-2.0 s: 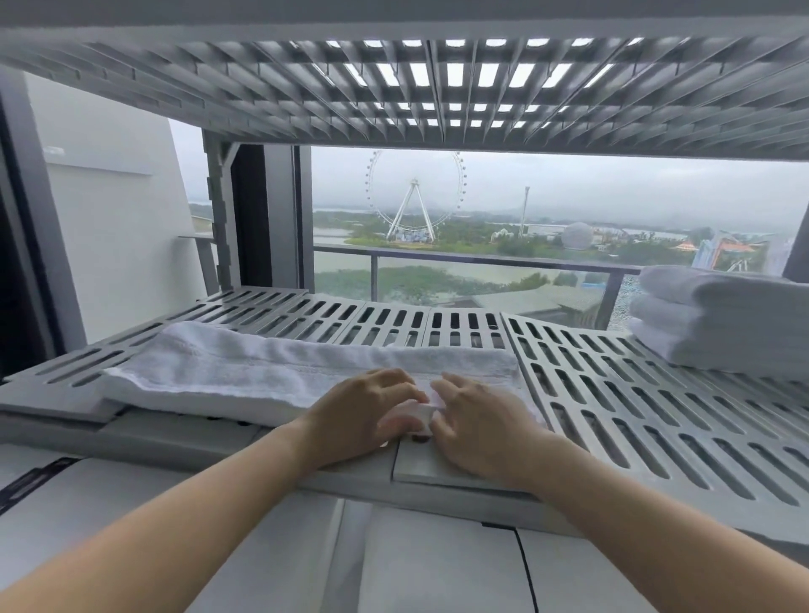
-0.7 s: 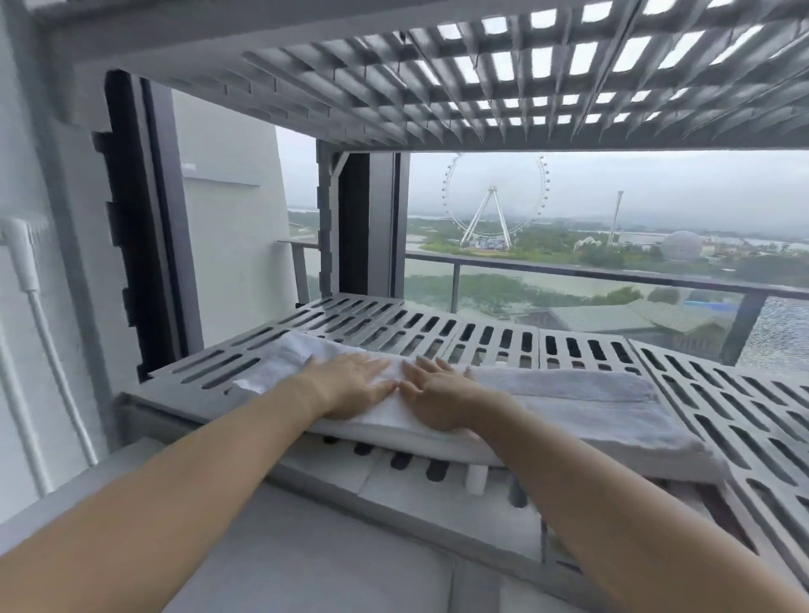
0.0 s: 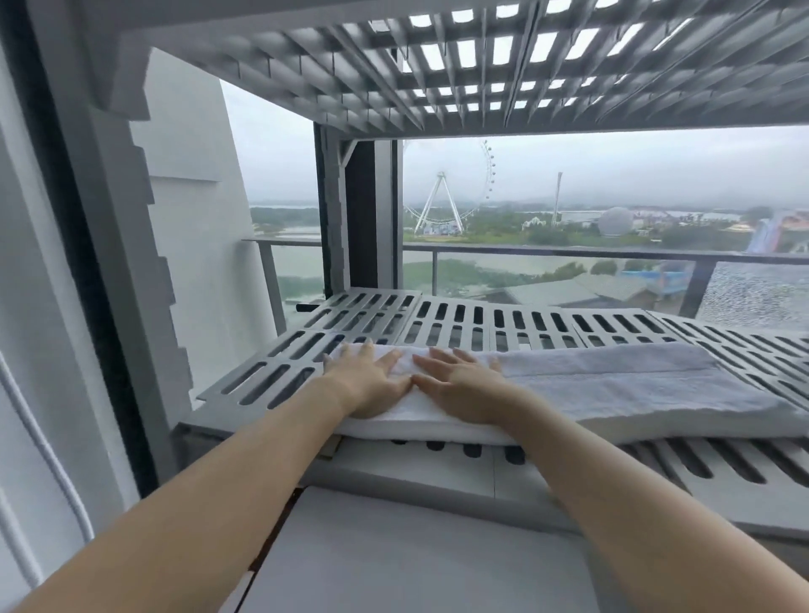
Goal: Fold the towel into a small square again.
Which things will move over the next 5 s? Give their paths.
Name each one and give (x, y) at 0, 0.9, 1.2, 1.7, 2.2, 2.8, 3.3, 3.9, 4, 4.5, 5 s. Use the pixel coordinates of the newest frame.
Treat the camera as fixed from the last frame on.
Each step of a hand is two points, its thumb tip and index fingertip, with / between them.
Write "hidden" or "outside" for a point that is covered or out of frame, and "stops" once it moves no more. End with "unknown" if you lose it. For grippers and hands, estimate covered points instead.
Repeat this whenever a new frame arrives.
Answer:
white towel: (556, 389) (537, 394) (539, 393) (539, 393) (545, 392) (540, 393) (550, 389) (606, 396) (596, 395) (584, 386) (590, 355)
left hand: (414, 374)/(402, 346) (352, 431)/(385, 392) (341, 409)/(373, 393) (325, 411)/(341, 367) (324, 391)/(346, 360) (325, 363)/(331, 378) (397, 314)/(391, 308) (565, 341)/(569, 343) (545, 340)/(552, 337) (562, 429)/(520, 347) (561, 404)/(526, 326)
right hand: (410, 375)/(409, 356) (396, 431)/(379, 392) (391, 392)/(390, 362) (396, 404)/(391, 376) (449, 377)/(447, 359) (342, 414)/(345, 379) (500, 402)/(492, 374) (607, 394)/(577, 334) (606, 383)/(562, 339) (522, 353)/(550, 333) (561, 281)/(580, 274)

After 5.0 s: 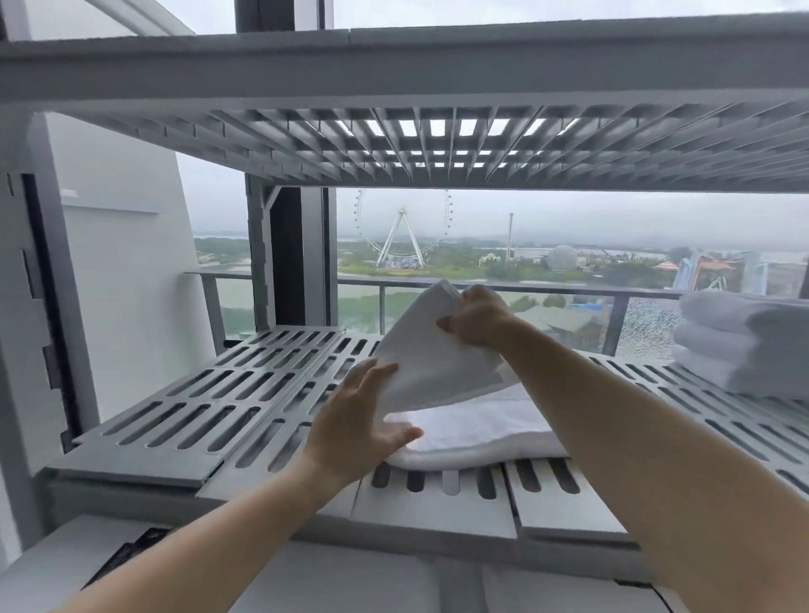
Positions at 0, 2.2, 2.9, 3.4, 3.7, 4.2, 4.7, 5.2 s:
white towel: (455, 386) (490, 424) (483, 412) (454, 420) (460, 432) (461, 427) (470, 414) (482, 416)
left hand: (422, 431)/(398, 361) (407, 426)/(450, 392) (413, 424)/(451, 392) (440, 374)/(454, 384) (453, 398)/(454, 373) (460, 397)/(454, 375) (577, 453)/(566, 403) (548, 423)/(544, 414)
right hand: (435, 320)/(455, 313) (545, 406)/(561, 393) (547, 389)/(548, 376) (448, 378)/(440, 362) (456, 386)/(480, 371) (490, 391)/(481, 379) (564, 397)/(539, 392) (592, 443)/(571, 426)

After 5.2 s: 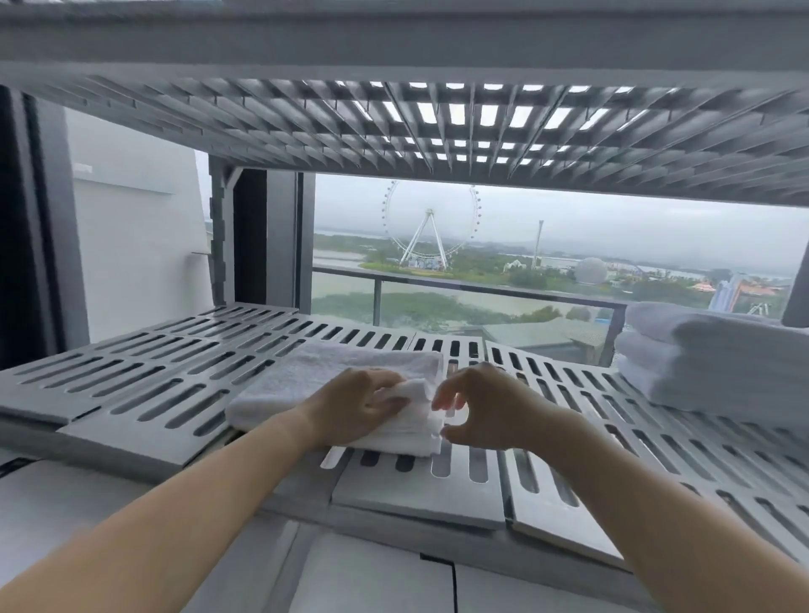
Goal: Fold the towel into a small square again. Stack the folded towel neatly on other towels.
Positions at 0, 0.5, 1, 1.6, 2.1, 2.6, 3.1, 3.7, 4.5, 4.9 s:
white towel: (341, 389) (346, 389) (348, 389) (358, 394) (359, 398) (351, 407) (322, 387) (323, 389) (336, 395) (336, 392)
left hand: (406, 402)/(410, 395) (417, 408)/(412, 404) (431, 407)/(412, 410) (370, 362)/(379, 357) (342, 394)/(358, 371) (336, 368)/(353, 354) (277, 429)/(310, 374) (268, 406)/(294, 383) (260, 391)/(308, 369) (267, 406)/(315, 366)
right hand: (442, 425)/(429, 408) (435, 415)/(431, 413) (434, 416)/(436, 421) (431, 365)/(414, 372) (370, 388)/(388, 368) (366, 368)/(393, 361) (300, 420)/(330, 378) (326, 424)/(339, 380) (381, 417)/(359, 375) (389, 426)/(372, 397)

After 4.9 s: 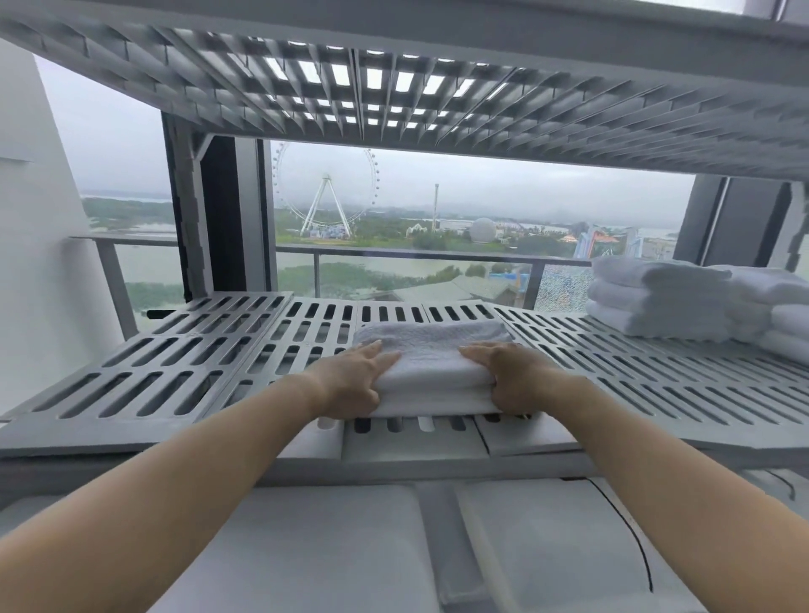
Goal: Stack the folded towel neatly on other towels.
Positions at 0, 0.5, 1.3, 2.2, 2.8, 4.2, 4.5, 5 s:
white towel: (434, 365) (433, 374) (433, 369) (465, 351) (783, 374) outside outside outside
left hand: (368, 389)/(401, 345) (412, 348)/(415, 331) (423, 419)/(429, 353) (423, 371)/(449, 327) (739, 370)/(773, 332) outside outside outside
right hand: (497, 385)/(463, 364) (443, 339)/(436, 331) (446, 388)/(452, 354) (494, 370)/(479, 335) outside/(797, 355) outside outside outside

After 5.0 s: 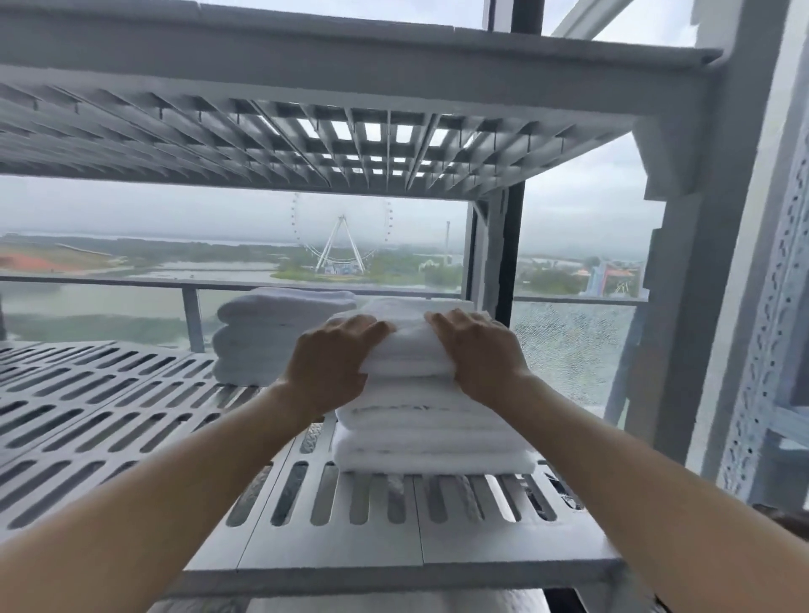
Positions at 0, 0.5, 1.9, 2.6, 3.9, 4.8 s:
white towel: (411, 339) (426, 311) (422, 369) (408, 350) (428, 354) (421, 357)
left hand: (358, 370)/(389, 327) (366, 332)/(404, 295) (413, 333)/(422, 330) (382, 394)/(388, 333) (382, 429)/(380, 328) (389, 434)/(336, 340)
right hand: (465, 359)/(430, 311) (487, 322)/(461, 293) (427, 335)/(423, 332) (402, 384)/(397, 330) (438, 385)/(418, 331) (386, 383)/(366, 347)

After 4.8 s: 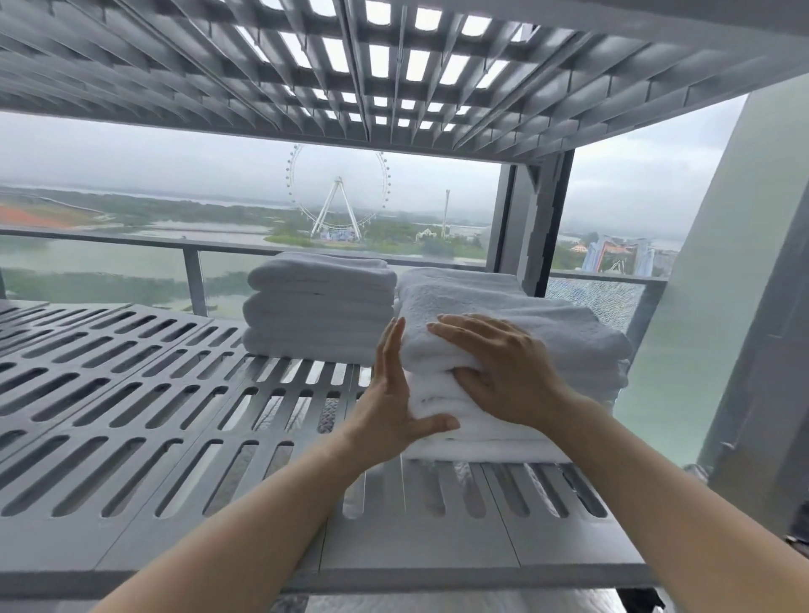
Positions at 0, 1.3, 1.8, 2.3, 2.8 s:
left hand: (462, 420)/(402, 315) (448, 428)/(422, 332) (441, 424)/(421, 332) (439, 421)/(467, 343) (457, 458)/(490, 371)
right hand: (456, 365)/(433, 324) (519, 426)/(525, 325) (531, 424)/(525, 323) (521, 420)/(519, 329) (497, 459)/(501, 344)

